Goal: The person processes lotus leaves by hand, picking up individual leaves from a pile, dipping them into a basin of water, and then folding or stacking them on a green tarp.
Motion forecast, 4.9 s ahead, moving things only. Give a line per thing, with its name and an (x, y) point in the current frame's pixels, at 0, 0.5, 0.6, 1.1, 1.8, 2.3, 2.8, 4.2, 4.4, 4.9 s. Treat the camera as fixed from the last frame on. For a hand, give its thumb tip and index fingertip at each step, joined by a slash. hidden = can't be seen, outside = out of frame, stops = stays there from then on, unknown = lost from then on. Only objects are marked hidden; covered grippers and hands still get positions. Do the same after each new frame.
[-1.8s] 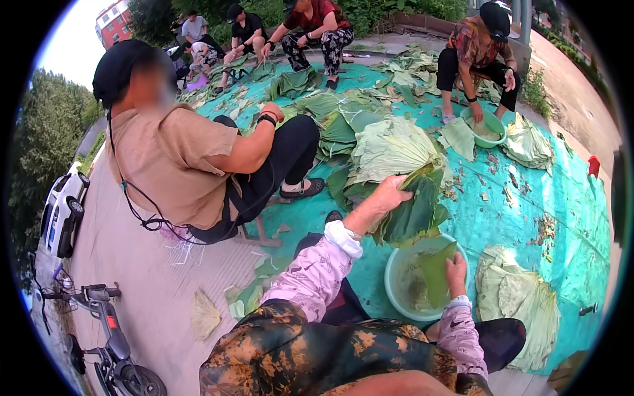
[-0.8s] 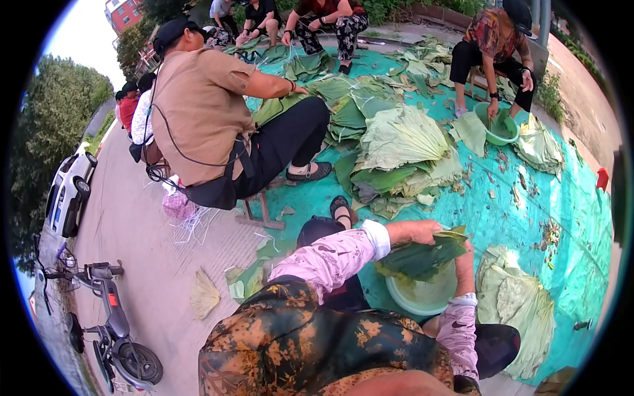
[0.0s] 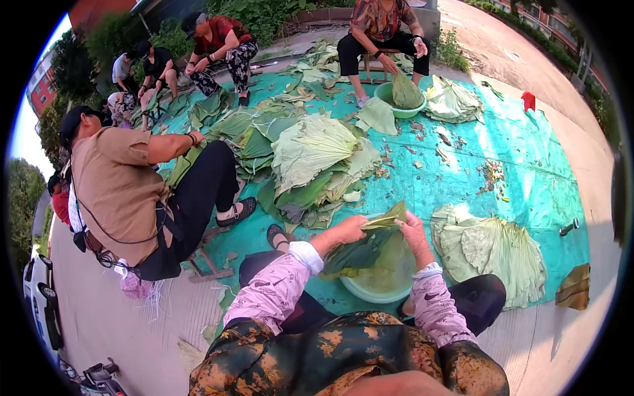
bunch of folded lotus leaves: (357, 249) (354, 252) (353, 252) (349, 243) (356, 234) (353, 238) (354, 240) (355, 238) (356, 244) (363, 237)
light green lotus leaf: (390, 252) (390, 251) (390, 253) (392, 235) (460, 224) (467, 243) (476, 253) (484, 247) stops
left hand: (365, 238)/(368, 230) (360, 235)/(360, 228) (361, 234)/(361, 227) (356, 230)/(358, 223) (353, 222)/(359, 215) (349, 226)/(357, 220) (347, 230)/(356, 224) (359, 222)/(363, 212) (363, 227)/(368, 218) (353, 208)/(363, 210)
right hand: (395, 221)/(394, 214) (394, 232)/(391, 225) (395, 232)/(392, 225) (406, 218)/(404, 214) (476, 203)/(476, 201) (487, 227)/(490, 227) (498, 240)/(501, 238) (376, 215)/(376, 200) (366, 218)/(367, 212) (367, 221)/(366, 217)

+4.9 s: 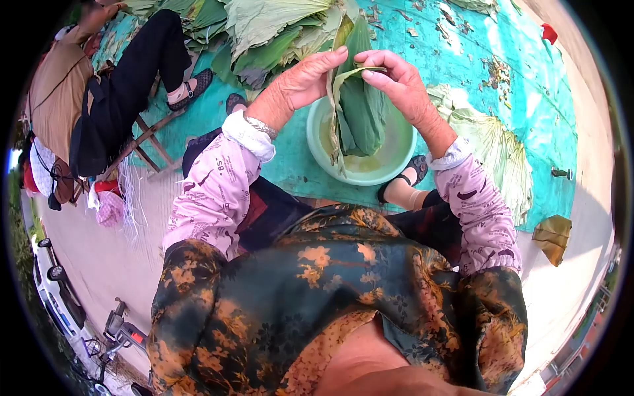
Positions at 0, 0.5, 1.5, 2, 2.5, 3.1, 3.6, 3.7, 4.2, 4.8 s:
bunch of folded lotus leaves: (359, 99) (321, 75) (317, 80) (318, 53) (322, 54) (314, 53) (315, 64) (316, 85) (348, 134) (340, 140)
torn light green lotus leaf: (345, 84) (343, 97) (356, 123) (361, 119) (359, 127) (364, 124) (370, 130) (372, 133) (387, 154) (383, 147)
left hand: (345, 54)/(358, 60) (305, 34)/(305, 32) (295, 14)/(298, 5) (292, 27)/(293, 20) (297, 26)/(298, 19) (296, 20)/(298, 12) (312, 28)/(317, 17) (327, 50)/(337, 37) (365, 109)/(382, 103) (363, 117)/(373, 113)
right hand: (367, 75)/(365, 70) (379, 77)/(378, 73) (370, 153)/(370, 133) (356, 139)/(364, 115) (368, 138)/(378, 121) (373, 144)/(375, 143) (388, 124)/(387, 113) (392, 122)/(388, 109) (390, 116)/(389, 114) (388, 116)/(387, 104)

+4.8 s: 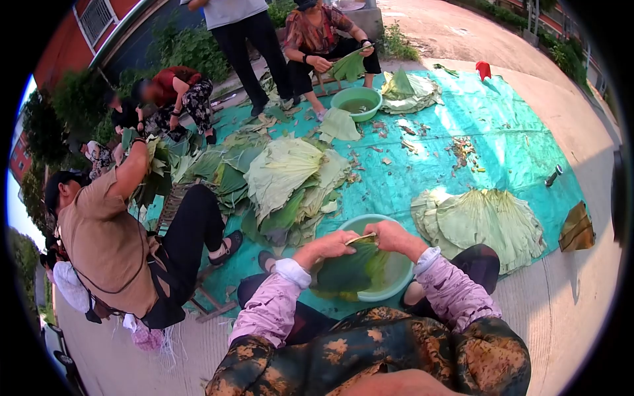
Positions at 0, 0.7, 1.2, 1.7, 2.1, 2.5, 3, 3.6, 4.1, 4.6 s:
bunch of folded lotus leaves: (344, 269) (340, 256) (342, 245) (367, 242) (357, 249) (369, 235) (376, 236) (378, 230) (383, 231) (384, 234)
torn light green lotus leaf: (374, 264) (375, 251) (381, 239) (410, 214) (458, 221) (458, 229) (460, 225) (453, 226) (460, 223) (463, 216)
left hand: (354, 250)/(360, 245) (346, 239)/(348, 233) (341, 227)/(347, 218) (353, 218)/(356, 213) (342, 224)/(342, 222) (356, 214)/(354, 213) (361, 213)/(358, 213) (367, 211)/(360, 214) stops
right hand: (371, 243)/(368, 235) (378, 230)/(376, 226) (377, 208)/(375, 204) (412, 186)/(412, 186) (465, 188)/(464, 187) (478, 203)/(482, 199) (480, 195)/(483, 192) (453, 211)/(453, 210) (451, 208)/(450, 202) (474, 208)/(475, 204)

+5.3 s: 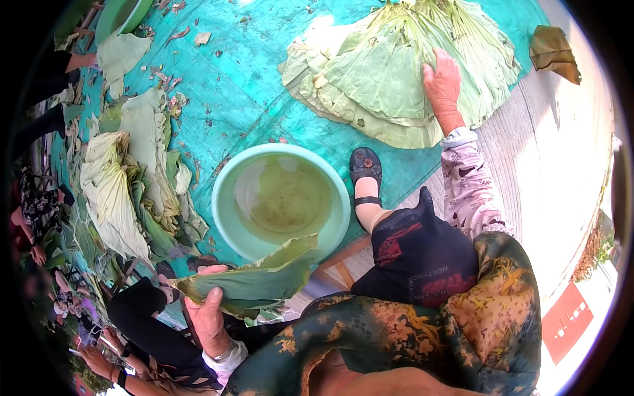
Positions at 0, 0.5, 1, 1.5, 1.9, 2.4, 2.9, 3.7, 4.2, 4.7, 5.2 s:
bunch of folded lotus leaves: (253, 282) (254, 282) (250, 319) (249, 330) (252, 341) (229, 353) (240, 354) (194, 338) (202, 354) (208, 370) (214, 377)
dark green lotus leaf: hidden hidden hidden hidden hidden hidden hidden (234, 336) (250, 252) (271, 201) (276, 198)
left hand: (219, 289)/(216, 270) (221, 287)/(222, 270) (225, 311)/(219, 289) (219, 329)/(210, 315) (215, 346)/(203, 333) (198, 359)/(184, 346) (197, 366)/(192, 342) (167, 341)/(156, 333) (153, 368)/(143, 364) (160, 382)/(152, 378) (167, 388)/(157, 383)
right hand: (420, 65)/(432, 49) (386, 70)/(399, 48) (394, 66)/(401, 46) (311, 208)/(294, 176) (249, 358)/(233, 355) (217, 351)/(198, 343) (207, 351)/(195, 346) (231, 338)/(224, 335) (245, 248)/(236, 235) (303, 221)/(289, 214) (307, 220)/(291, 215)

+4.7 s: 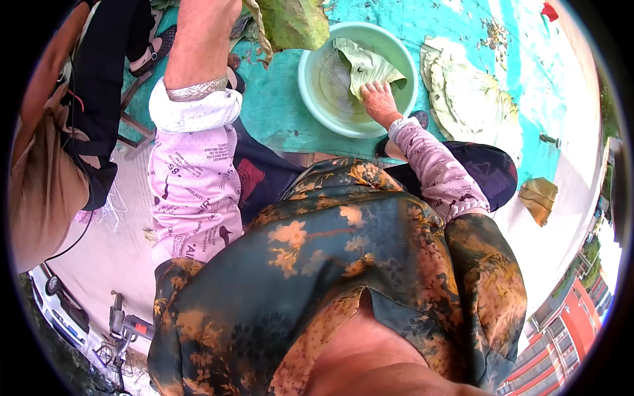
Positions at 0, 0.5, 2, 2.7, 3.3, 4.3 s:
bunch of folded lotus leaves: (289, 22) (308, 24) (299, 14) (321, 17) (332, 43) (332, 28)
dark green lotus leaf: (367, 67) (362, 72) (379, 72) (391, 61) (397, 59) (382, 85)
left hand: outside outside outside outside (354, 10)/(361, 3) outside
right hand: (365, 100)/(363, 87) (359, 107)/(354, 93) (412, 59)/(413, 60) (427, 49)/(430, 46) (430, 46)/(432, 40) (394, 66)/(392, 55)

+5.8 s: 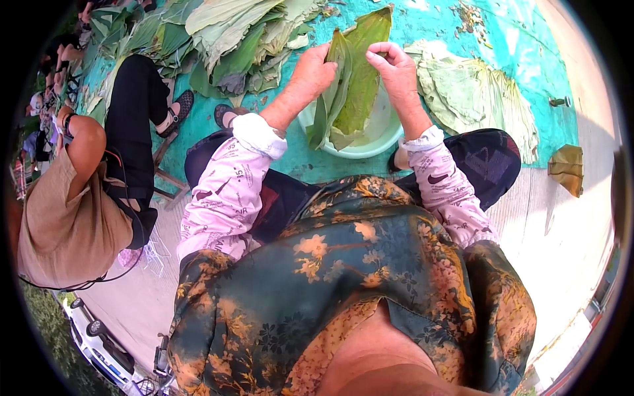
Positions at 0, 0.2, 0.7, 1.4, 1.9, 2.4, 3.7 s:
bunch of folded lotus leaves: (332, 91) (327, 80) (299, 63) (284, 71) (289, 71) (278, 45) (298, 57)
yellow-green mottled lotus leaf: (361, 77) (372, 86) (366, 103) (361, 110) (356, 116) (357, 109) (349, 103)
left hand: (334, 64)/(340, 51) (319, 48)/(319, 40) (290, 26)/(291, 20) (284, 22)/(284, 16) (285, 23)/(285, 16) (281, 27)/(279, 20) (303, 37)/(301, 32)
right hand: (370, 55)/(371, 51) (386, 60)/(393, 54) (393, 78)/(404, 79) (389, 90)/(392, 84) (383, 97)/(390, 95) (392, 80)/(409, 71) (351, 112)/(364, 90)

